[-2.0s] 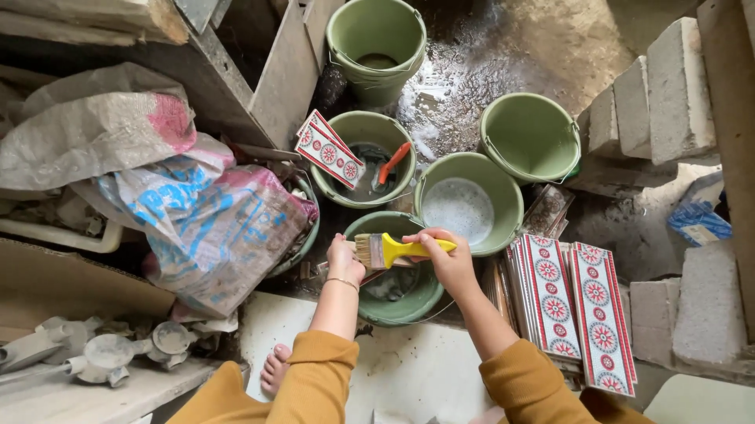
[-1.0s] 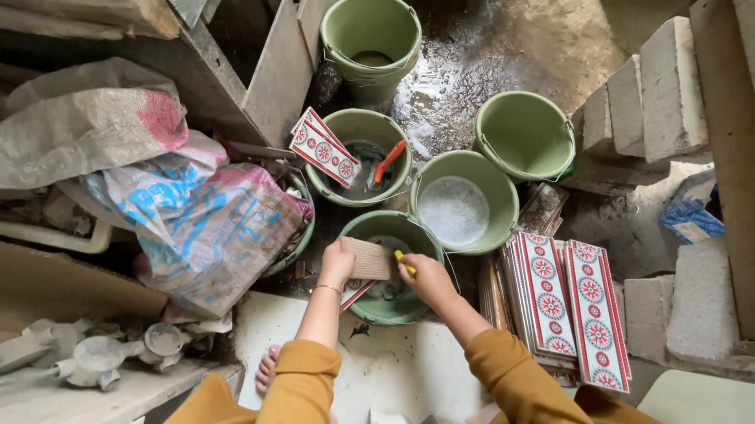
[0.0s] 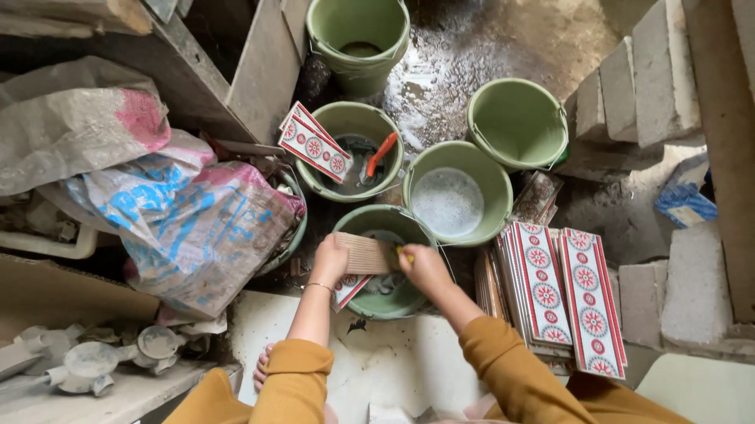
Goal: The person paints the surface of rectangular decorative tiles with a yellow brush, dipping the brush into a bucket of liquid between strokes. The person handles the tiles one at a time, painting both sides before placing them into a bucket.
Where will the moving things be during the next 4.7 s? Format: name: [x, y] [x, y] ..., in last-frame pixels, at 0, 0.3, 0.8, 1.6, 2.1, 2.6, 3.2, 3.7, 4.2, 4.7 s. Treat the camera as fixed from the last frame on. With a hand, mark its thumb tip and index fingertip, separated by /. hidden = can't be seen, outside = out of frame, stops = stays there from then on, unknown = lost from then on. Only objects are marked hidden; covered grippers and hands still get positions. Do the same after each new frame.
yellow-handled paintbrush: [401, 253] [417, 260] [396, 246] [384, 228] [407, 207] [405, 238] [392, 237] [386, 232] [385, 242] [386, 244]
red and white patterned tile: [363, 254] [389, 248] [377, 235] [370, 238] [374, 241] stops
left hand: [347, 246]/[340, 235] [375, 243]/[386, 235] [368, 237]/[388, 230] [339, 205]/[349, 208] [355, 217]/[345, 216] [353, 249]/[358, 227] [352, 244]/[351, 225] [350, 226]/[352, 223] [351, 224]/[355, 222] [361, 243]/[353, 226]
right hand: [400, 256]/[399, 253] [416, 249]/[417, 248] [397, 247]/[396, 243] [400, 220]/[390, 215] [440, 200]/[432, 202] [409, 238]/[406, 234] [397, 232]/[394, 229] [401, 221]/[394, 219] [396, 231]/[387, 229] [400, 258]/[401, 256]

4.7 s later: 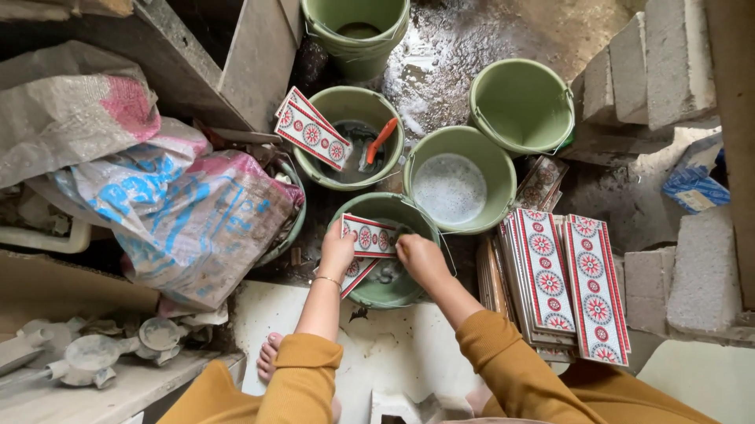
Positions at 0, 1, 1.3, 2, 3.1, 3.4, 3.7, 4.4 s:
yellow-handled paintbrush: [383, 236] [385, 239] [405, 243] [390, 234] [394, 242] [404, 255] [405, 228] [395, 229]
red and white patterned tile: [369, 237] [361, 241] [364, 237] [345, 233] [357, 240] [358, 230] [364, 239] [355, 236]
left hand: [359, 234]/[350, 217] [337, 226]/[340, 230] [346, 230]/[344, 221] [324, 224]/[320, 222] [320, 224]/[324, 226] [337, 213]/[337, 208] [355, 240]/[367, 228] [336, 244]/[357, 235]
right hand: [399, 248]/[400, 247] [391, 229]/[387, 227] [395, 240]/[394, 237] [398, 232]/[397, 225] [405, 249]/[395, 243] [396, 258]/[390, 252] [427, 207]/[428, 202] [409, 219]/[405, 217]

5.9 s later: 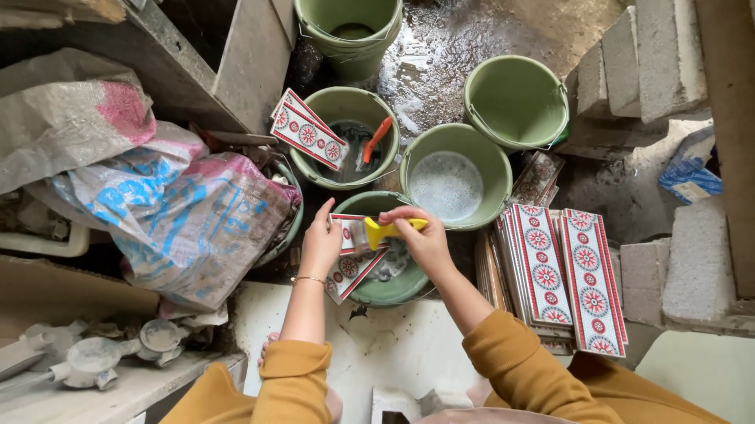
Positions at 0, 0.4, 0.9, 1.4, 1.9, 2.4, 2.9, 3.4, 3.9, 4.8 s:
yellow-handled paintbrush: [381, 232] [395, 254] [405, 224] [397, 217] [397, 206] [392, 209] [401, 236] [393, 243] [395, 243] [390, 239]
red and white patterned tile: [355, 233] [365, 229] [360, 232] [362, 234] [364, 232] [373, 235] [364, 229] [361, 233] [362, 235] [356, 235]
left hand: [336, 222]/[334, 200] [345, 250]/[368, 214] [352, 235]/[353, 232] [352, 229]/[356, 216] [358, 228]/[351, 207] [357, 225]/[356, 215] [335, 214]/[338, 216] [338, 223]/[333, 222] [346, 232]/[339, 222] [332, 236]/[327, 229]
right hand: [392, 220]/[385, 212] [390, 260]/[387, 250] [423, 213]/[416, 207] [417, 209]/[413, 205] [418, 211]/[416, 202] [411, 215]/[407, 209] [416, 236]/[412, 232] [406, 243]/[400, 240] [399, 240]/[399, 235] [401, 240]/[397, 235]

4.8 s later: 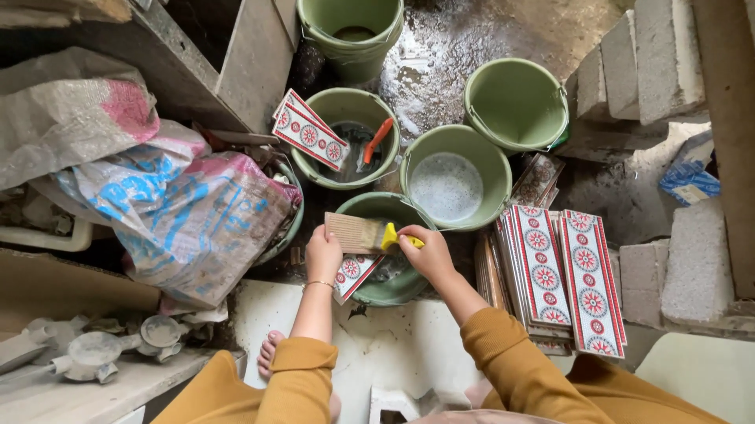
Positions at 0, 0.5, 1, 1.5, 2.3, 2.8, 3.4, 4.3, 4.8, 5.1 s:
yellow-handled paintbrush: [390, 238] [401, 248] [397, 232] [396, 232] [410, 254] [418, 223] [389, 227] [388, 231] [386, 220] [391, 221]
red and white patterned tile: [356, 233] [371, 233] [365, 234] [368, 237] [384, 236] [388, 248] [375, 236] [373, 241] [375, 244] [376, 247]
left hand: [332, 234]/[328, 227] [355, 232]/[351, 224] [345, 230]/[343, 222] [348, 234]/[345, 225] [364, 243]/[374, 225] [367, 233]/[376, 238] [346, 213]/[357, 205] [334, 202]/[364, 206] [370, 235]/[348, 212] [371, 240]/[362, 219]
right hand: [401, 239]/[397, 235] [399, 248]/[403, 243] [411, 228]/[407, 224] [412, 226]/[407, 222] [413, 248]/[412, 244] [434, 211]/[427, 211] [399, 226]/[393, 221] [401, 221]/[396, 220] [401, 218]/[394, 215] [411, 216]/[403, 213]

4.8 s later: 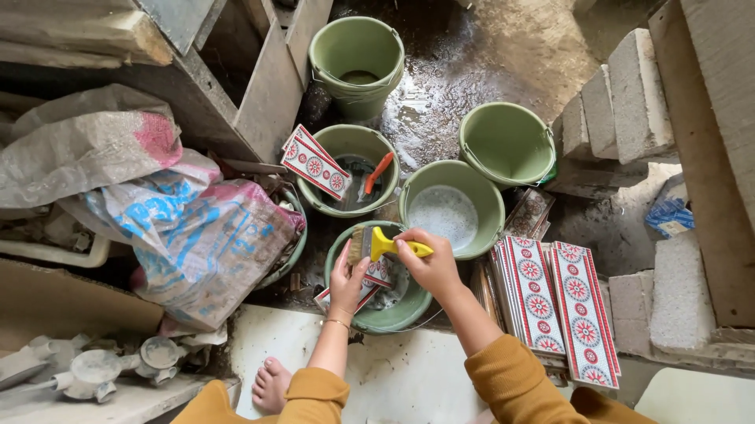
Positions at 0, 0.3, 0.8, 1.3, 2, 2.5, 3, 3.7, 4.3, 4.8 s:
yellow-handled paintbrush: [386, 245] [390, 245] [394, 239] [401, 238] [416, 250] [413, 252] [395, 277] [397, 276] [388, 280] [404, 258]
red and white patterned tile: [374, 270] [375, 273] [377, 267] [376, 275] [350, 254] [345, 252] [350, 256] [357, 266] [363, 266] [338, 257]
left hand: [370, 260]/[349, 239] [371, 266]/[362, 246] [374, 266]/[368, 249] [358, 278]/[364, 267] [326, 257]/[329, 245] [311, 234]/[313, 236] [331, 239]/[328, 238] [336, 245]/[338, 249] [351, 265]/[339, 236] [301, 259]/[286, 245]
right hand: [399, 243]/[393, 240] [409, 242]/[401, 238] [406, 245]/[400, 240] [425, 231]/[419, 231] [425, 247]/[423, 244] [430, 243]/[426, 243] [398, 294]/[401, 288] [402, 271]/[400, 266] [392, 271]/[391, 269] [414, 257]/[413, 258]

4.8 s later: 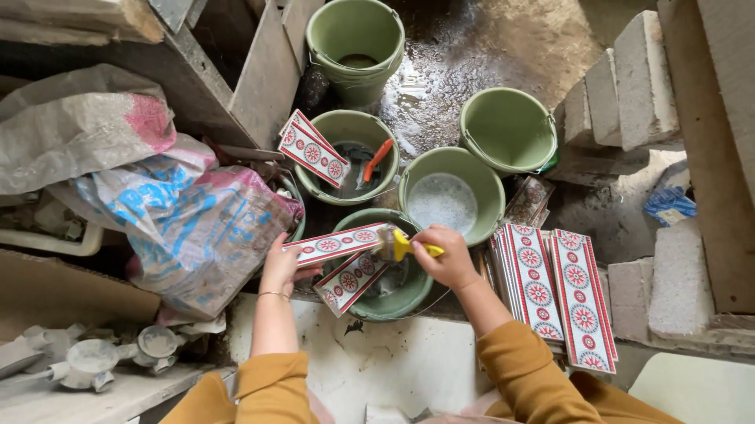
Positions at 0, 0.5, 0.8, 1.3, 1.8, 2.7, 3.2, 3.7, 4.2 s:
yellow-handled paintbrush: [403, 245] [420, 221] [432, 225] [422, 243] [424, 219] [365, 173] [345, 161] [381, 215] [395, 264]
red and white patterned tile: [336, 245] [338, 245] [334, 245] [330, 231] [331, 144] [320, 148] [315, 158] stops
red and white patterned tile: [350, 281] [350, 281] [350, 281] [350, 281] [350, 281] [350, 281] [350, 281] [350, 281] [367, 261]
left hand: [299, 247]/[283, 234] [301, 251]/[271, 235] [295, 251]/[286, 242] [294, 237]/[283, 227] [328, 142]/[327, 124] [310, 138]/[302, 110] [321, 176]/[324, 156] [346, 294]/[322, 267] [353, 265]/[348, 257]
right hand: [414, 244]/[412, 244] [436, 231]/[431, 217] [453, 227]/[447, 217] [441, 237]/[435, 229] [442, 216]/[438, 209] [362, 163]/[367, 161] [351, 166]/[347, 153] [390, 214]/[389, 203] [397, 263]/[399, 258]

